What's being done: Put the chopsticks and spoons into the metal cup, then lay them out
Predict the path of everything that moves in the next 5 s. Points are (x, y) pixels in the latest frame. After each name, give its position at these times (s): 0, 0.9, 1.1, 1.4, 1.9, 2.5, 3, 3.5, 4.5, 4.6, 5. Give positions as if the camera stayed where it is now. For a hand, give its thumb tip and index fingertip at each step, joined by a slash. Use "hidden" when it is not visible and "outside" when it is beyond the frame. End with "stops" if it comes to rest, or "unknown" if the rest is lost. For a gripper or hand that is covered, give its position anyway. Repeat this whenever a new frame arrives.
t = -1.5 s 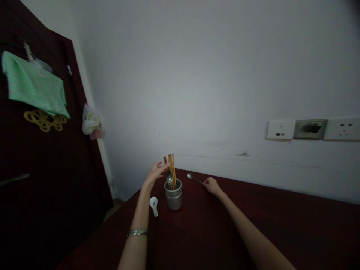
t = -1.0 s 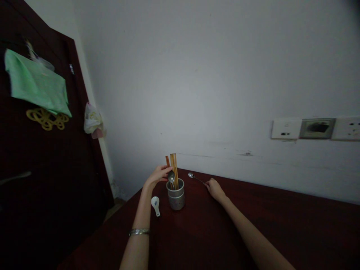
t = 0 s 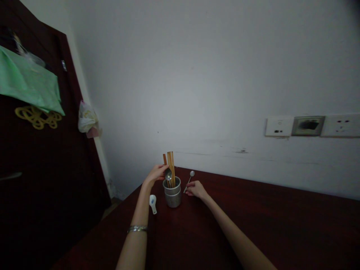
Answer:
large metal spoon: (169, 181) (169, 181) (169, 179) (168, 178) (165, 155) (191, 163) (209, 181) (209, 183) stops
dark brown chopstick: hidden hidden hidden hidden hidden hidden hidden hidden (166, 165) (166, 165) (157, 156)
dark brown chopstick: hidden hidden hidden hidden hidden hidden hidden hidden (167, 165) (166, 165) (159, 156)
left hand: (170, 165)/(170, 169) (168, 166)/(166, 168) (170, 172)/(167, 173) (166, 169)/(165, 172) (153, 147)/(153, 148) (170, 152)/(167, 150) (167, 157)/(160, 157) (173, 168)/(172, 166) (172, 165)/(172, 167) (172, 165)/(172, 167) (161, 147)/(161, 147)
right hand: (188, 189)/(186, 188) (180, 184)/(180, 174) (179, 184)/(180, 173) (183, 179)/(183, 172) (189, 164)/(187, 161) (194, 174)/(193, 173) (205, 184)/(207, 181) (203, 188)/(206, 186) (206, 181)/(207, 178) (207, 180)/(207, 178) (211, 168)/(210, 168)

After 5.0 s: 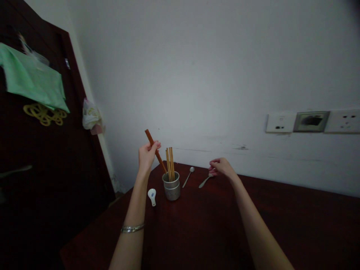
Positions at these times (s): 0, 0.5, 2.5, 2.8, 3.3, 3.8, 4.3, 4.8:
large metal spoon: (206, 179) (206, 179) (206, 179) (206, 179) (208, 176) (208, 182) (214, 193) (213, 194)
dark brown chopstick: (156, 151) (180, 158) hidden (189, 220) stops
dark brown chopstick: (157, 151) (183, 159) (224, 196) stops
left hand: (159, 142)/(159, 143) (182, 142)/(183, 141) unknown
right hand: (209, 164)/(208, 164) (185, 164)/(183, 165) (221, 190)/(227, 193) (241, 185)/(241, 185) stops

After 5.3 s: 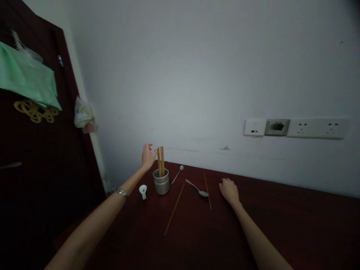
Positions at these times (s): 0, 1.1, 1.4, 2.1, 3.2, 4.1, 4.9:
light wooden chopstick: hidden (155, 159) (150, 155) (147, 160) (126, 195) (130, 196) (130, 195)
light wooden chopstick: hidden (157, 159) (152, 155) (150, 159) (146, 242) (139, 240) (138, 240)
left hand: (157, 150)/(153, 146) (159, 160)/(161, 161) (152, 149)/(153, 151) (150, 151)/(152, 152) (138, 183)/(132, 185) (141, 183)/(137, 187) (168, 189)/(165, 188)
right hand: (222, 183)/(222, 182) (222, 184)/(222, 182) (221, 184)/(222, 182) (182, 167)/(179, 165) (147, 243)/(148, 245) (135, 250)/(134, 238) (210, 186)/(212, 184)

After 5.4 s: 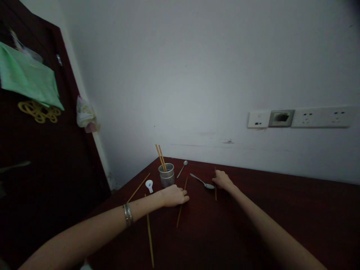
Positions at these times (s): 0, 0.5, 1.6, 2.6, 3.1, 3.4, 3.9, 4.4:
dark brown chopstick: (182, 201) (192, 210) (188, 210) stops
left hand: (182, 200)/(185, 201) (187, 192)/(190, 190) (183, 168)/(184, 169) (189, 167)/(186, 163) (174, 143)/(171, 132) (157, 149)/(145, 141) (164, 158)/(162, 158) (165, 156)/(165, 157)
right hand: (215, 180)/(215, 178) (220, 179)/(221, 174) (224, 177)/(221, 173) (224, 177)/(221, 173) (224, 178)/(221, 175) stops

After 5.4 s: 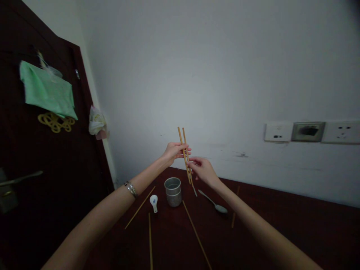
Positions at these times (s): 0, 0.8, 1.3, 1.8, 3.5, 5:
light wooden chopstick: (184, 154) (165, 166) (170, 175) (173, 176) (168, 184) (168, 184)
light wooden chopstick: (187, 155) (213, 187) (210, 187) stops
left hand: (189, 146)/(189, 148) (167, 167)/(170, 164) (174, 173)/(174, 174) (178, 175)/(179, 177) (270, 226)/(264, 214) (269, 232)/(267, 222)
right hand: (187, 163)/(186, 161) (217, 190)/(216, 191) (214, 189)/(213, 190) (211, 188)/(211, 189) (306, 239)/(303, 228) (337, 267)/(330, 256)

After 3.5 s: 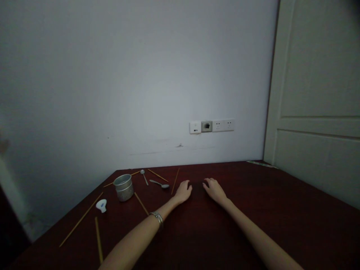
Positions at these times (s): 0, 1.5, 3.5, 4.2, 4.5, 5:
light wooden chopstick: (99, 241) (99, 241) (99, 241) (103, 254) (104, 254) (107, 250)
left hand: (191, 185)/(190, 181) (190, 189)/(191, 184) (92, 188)/(94, 188) (95, 208)/(93, 208) (95, 209)/(92, 211) (90, 205)/(85, 209)
right hand: (204, 183)/(205, 180) (213, 190)/(213, 188) (178, 186)/(177, 188) (99, 247)/(104, 242) (93, 250)/(103, 239) (100, 244)/(99, 240)

